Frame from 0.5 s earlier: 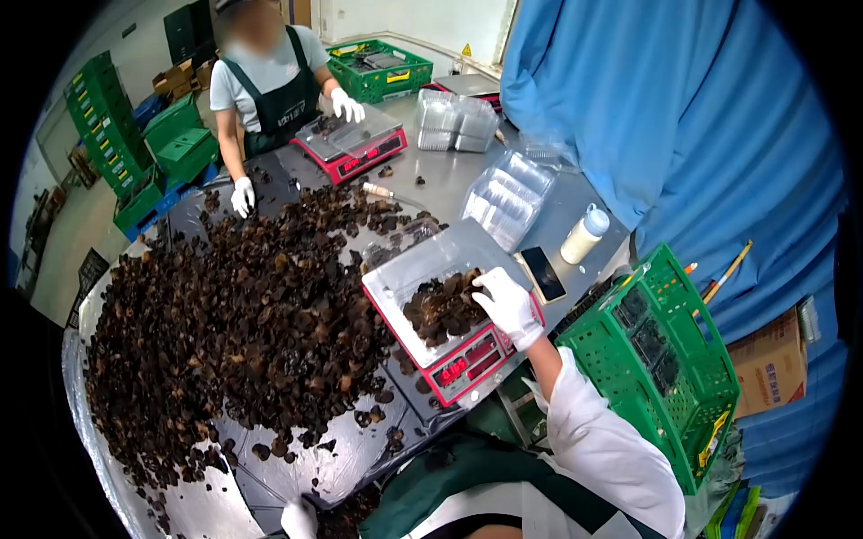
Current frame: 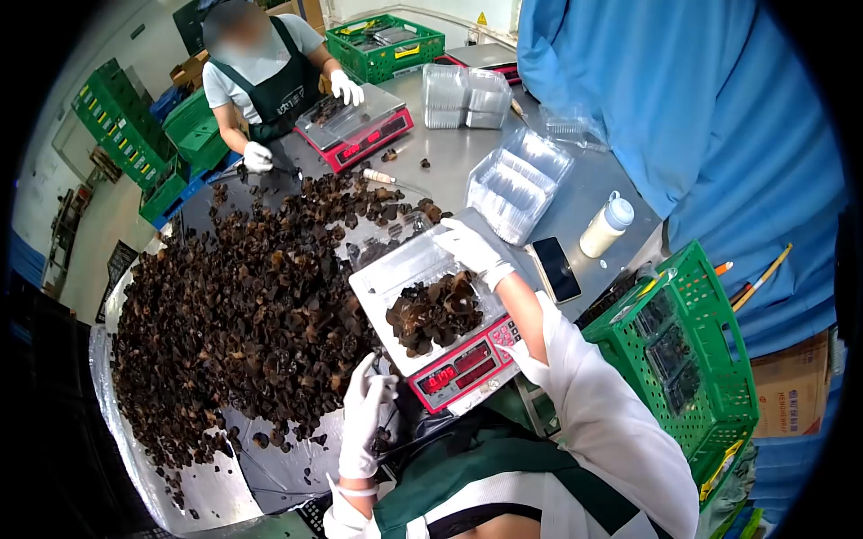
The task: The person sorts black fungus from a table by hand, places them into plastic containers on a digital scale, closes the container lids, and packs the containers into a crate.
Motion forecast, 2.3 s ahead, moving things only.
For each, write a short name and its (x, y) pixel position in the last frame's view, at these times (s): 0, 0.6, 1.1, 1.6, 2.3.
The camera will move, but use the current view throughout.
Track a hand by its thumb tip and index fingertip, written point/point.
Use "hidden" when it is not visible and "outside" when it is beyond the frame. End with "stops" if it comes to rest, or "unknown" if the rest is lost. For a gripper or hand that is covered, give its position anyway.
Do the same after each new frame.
left hand: (380, 377)/(373, 356) (377, 365)/(377, 351) (390, 373)/(384, 346) (394, 365)/(390, 346) (408, 371)/(400, 369)
right hand: (437, 242)/(438, 227) (468, 286)/(463, 269) (407, 350)/(393, 335) (461, 238)/(450, 230) (487, 321)/(486, 331)

